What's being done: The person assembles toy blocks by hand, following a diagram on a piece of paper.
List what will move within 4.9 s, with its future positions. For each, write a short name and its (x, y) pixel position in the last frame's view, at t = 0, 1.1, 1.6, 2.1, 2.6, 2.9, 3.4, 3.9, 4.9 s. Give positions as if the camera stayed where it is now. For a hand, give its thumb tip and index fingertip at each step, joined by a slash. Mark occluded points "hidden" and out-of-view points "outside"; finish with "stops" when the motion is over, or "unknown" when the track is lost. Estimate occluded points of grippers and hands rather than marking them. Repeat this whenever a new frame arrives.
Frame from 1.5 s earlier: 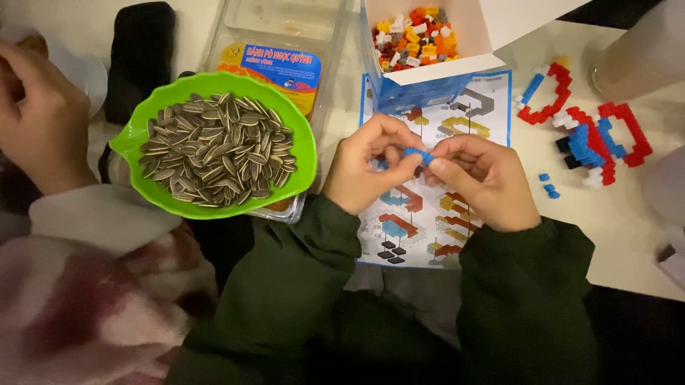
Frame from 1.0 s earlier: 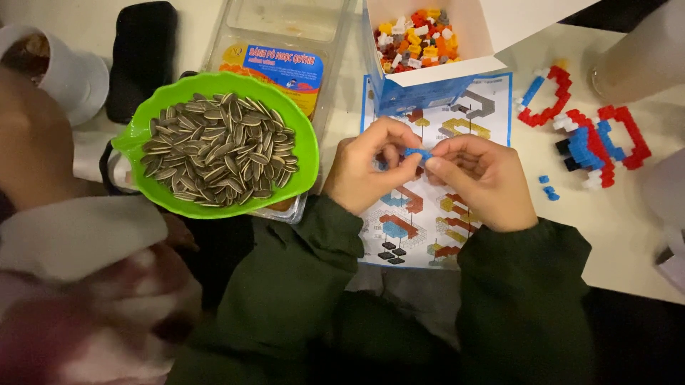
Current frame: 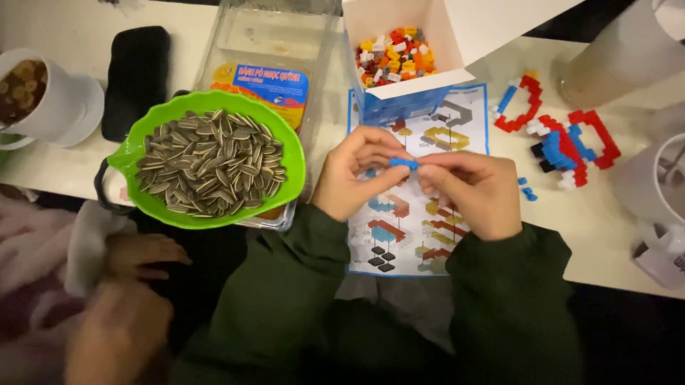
blue toy block strip: (404, 164) (381, 152) (387, 152) (386, 153) (385, 155) (388, 153) (389, 157) (379, 155) (377, 159)
small blue brick: (522, 181) (410, 168) (404, 157) (402, 156) (398, 156) (401, 156) (404, 158) hidden hidden
small blue brick: (527, 191) (527, 191) (527, 191) (527, 191) (527, 191) (527, 191) (527, 191) (527, 191) (404, 165)
left hand: (408, 169)/(397, 144) (389, 157)/(386, 146) (392, 156)/(389, 142) (392, 157)/(389, 144) (395, 159)/(391, 148) (393, 158)/(393, 142) (399, 165)/(392, 139) (387, 159)/(390, 143) (390, 164)/(394, 147)
right hand: (424, 168)/(425, 164) (403, 177)/(412, 161) (398, 162)/(405, 146) (401, 161)/(406, 145) (400, 160)/(407, 151) (403, 160)/(405, 146) (401, 163)/(403, 147) (535, 201)/(551, 193) (409, 165)/(408, 154)

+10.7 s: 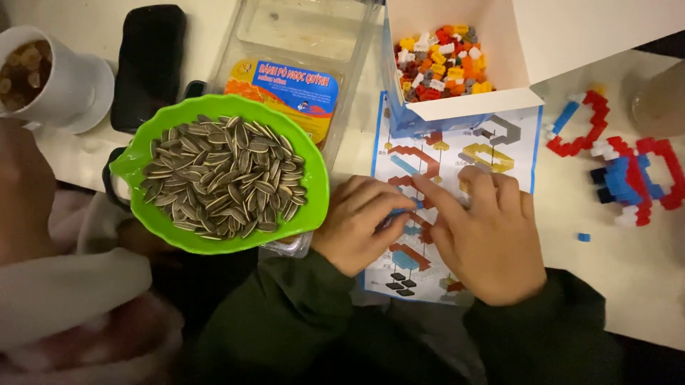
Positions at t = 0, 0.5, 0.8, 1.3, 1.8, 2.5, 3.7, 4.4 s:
blue toy block strip: (398, 213) (405, 206) (406, 206) (404, 207) (404, 209) (407, 210) (426, 210) (416, 205)
small blue brick: (583, 237) (583, 237) (583, 237) (583, 237) (583, 237) hidden (464, 227) (451, 231)
left hand: (406, 216)/(412, 203) (402, 209)/(409, 200) (400, 207)/(410, 200) (401, 212)/(409, 201) (401, 213)/(409, 203) (408, 216)/(408, 206) (415, 216)/(429, 198) (405, 210)/(420, 183)
right hand: (440, 212)/(421, 176) (431, 208)/(414, 170) (431, 207)/(413, 168) (427, 207)/(408, 164) (425, 209)/(404, 163) (540, 242)/(558, 195) (466, 235)/(459, 209) (449, 239)/(436, 207)

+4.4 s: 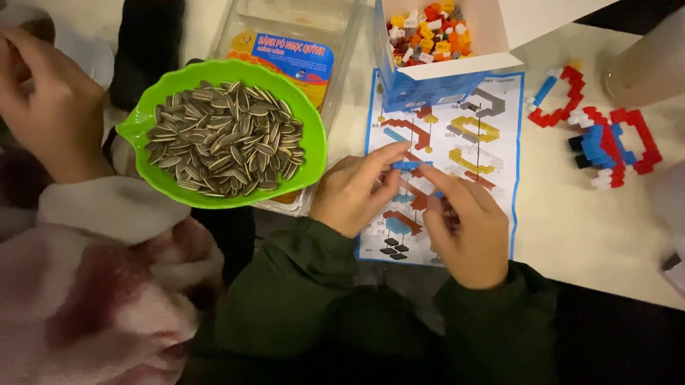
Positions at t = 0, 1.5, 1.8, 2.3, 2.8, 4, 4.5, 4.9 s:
blue toy block strip: (406, 166) (414, 166) (426, 152) (447, 136) (446, 136) (447, 138) (444, 139) (442, 142)
small blue brick: (439, 195) (463, 183) (457, 156) (469, 135) (466, 133) (467, 134) (462, 136) (461, 139)
left hand: (395, 173)/(408, 143) (398, 175)/(417, 153) (412, 160)/(434, 141) (443, 139)/(459, 122) (446, 136)/(459, 120) (446, 139)/(462, 120) (444, 140)/(460, 125) (442, 142)/(458, 127)
right hand: (437, 199)/(424, 167) (462, 194)/(481, 162) (460, 162)/(458, 150) (472, 143)/(467, 126) (470, 142)/(464, 124) (471, 142)/(464, 125) (465, 148)/(461, 130) (465, 147)/(460, 132)

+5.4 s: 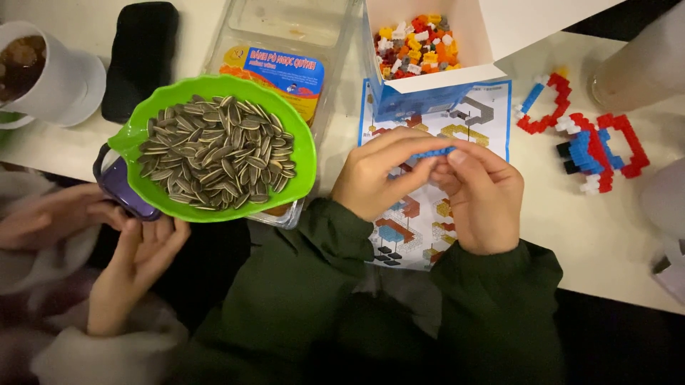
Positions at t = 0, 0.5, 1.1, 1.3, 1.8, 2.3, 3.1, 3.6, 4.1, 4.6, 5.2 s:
blue toy block strip: (431, 154) (428, 152) (421, 150) (423, 153) (436, 182) (411, 182) (425, 157) (417, 153) (418, 166) (419, 175) (416, 182)
left hand: (433, 157)/(450, 140) (432, 155)/(447, 137) (428, 152)/(438, 124) (434, 160)/(435, 116) (394, 200)/(398, 178) (395, 195)/(403, 166) (407, 160)/(396, 163) (403, 161)/(392, 155) (403, 174)/(406, 161) (409, 185)/(410, 167) (412, 188)/(411, 175)
right hand: (454, 157)/(450, 142) (450, 157)/(446, 144) (443, 156)/(446, 140) (441, 161)/(446, 145) (451, 185)/(459, 178) (432, 187)/(437, 171) (439, 8)/outside (413, 23)/(418, 25) (403, 3)/(430, 21) (466, 172)/(478, 155) (473, 185)/(480, 165)

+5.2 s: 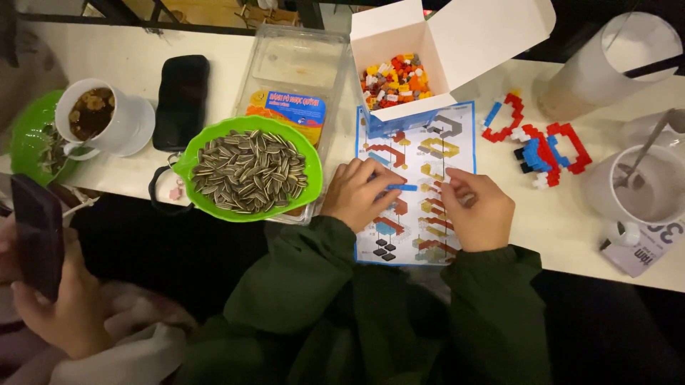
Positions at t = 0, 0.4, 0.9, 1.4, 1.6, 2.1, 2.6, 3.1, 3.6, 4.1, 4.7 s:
blue toy block strip: (401, 187) (403, 191) (404, 189) (413, 196) (417, 193) (417, 189) (402, 181) (397, 174) (407, 179) stops
small white brick: (446, 179) (436, 186) (572, 276) outside outside (622, 288) (506, 203) (420, 172) (427, 175) (424, 177) (422, 179)
left hand: (398, 193)/(397, 183) (400, 195)/(403, 185) (400, 195)/(409, 187) (409, 201)/(414, 194) (413, 201)/(414, 190) (413, 199)/(414, 186) (397, 183)/(410, 174) (406, 183)/(407, 168) (411, 186)/(416, 170) (409, 186)/(415, 173) (409, 189)/(413, 178)
right hand: (446, 187)/(450, 172) (439, 196)/(440, 175) (501, 216)/(508, 193) outside outside outside (505, 213)/(502, 187) (421, 178)/(421, 162) (431, 180)/(429, 164) (426, 181)/(424, 165) (426, 183)/(423, 170)

